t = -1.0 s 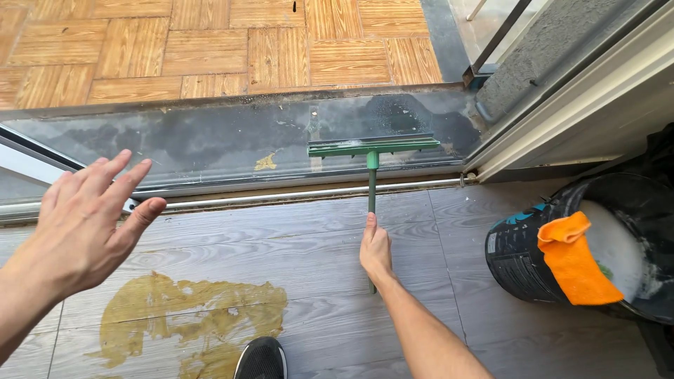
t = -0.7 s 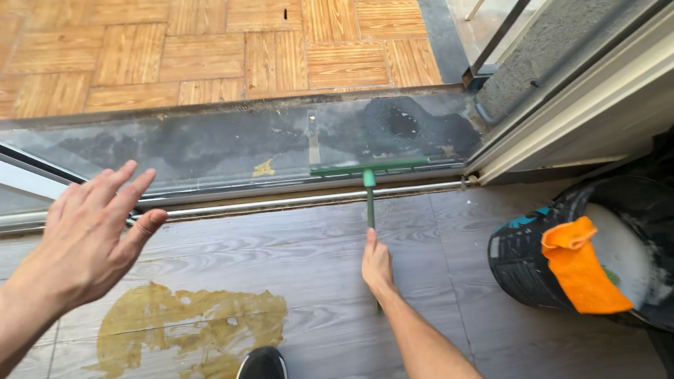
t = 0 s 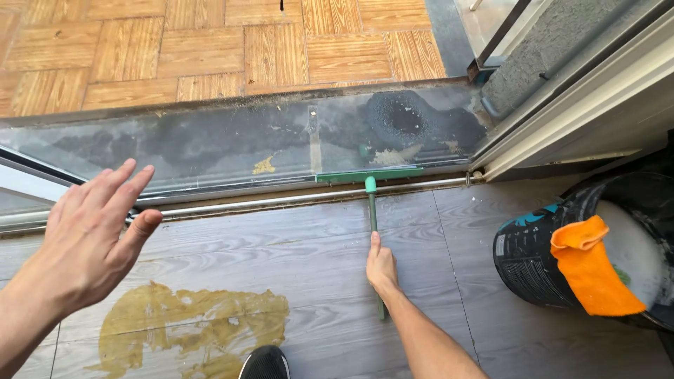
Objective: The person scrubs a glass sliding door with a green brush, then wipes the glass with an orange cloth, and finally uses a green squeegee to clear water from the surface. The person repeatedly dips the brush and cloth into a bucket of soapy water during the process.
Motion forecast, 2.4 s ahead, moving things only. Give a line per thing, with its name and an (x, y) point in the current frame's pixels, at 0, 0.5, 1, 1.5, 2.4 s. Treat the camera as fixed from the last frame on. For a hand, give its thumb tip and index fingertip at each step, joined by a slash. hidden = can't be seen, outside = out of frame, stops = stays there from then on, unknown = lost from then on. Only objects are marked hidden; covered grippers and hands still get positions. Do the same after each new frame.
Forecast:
green squeegee: (372, 198) (367, 198) (380, 194) (343, 69) outside
left hand: (156, 216)/(148, 169) (157, 224)/(143, 175) (174, 197)/(150, 146) (134, 157)/(71, 77) outside
right hand: (378, 234)/(370, 268) (376, 238)/(366, 268) (387, 243)/(382, 271) (353, 178)/(344, 216) outside

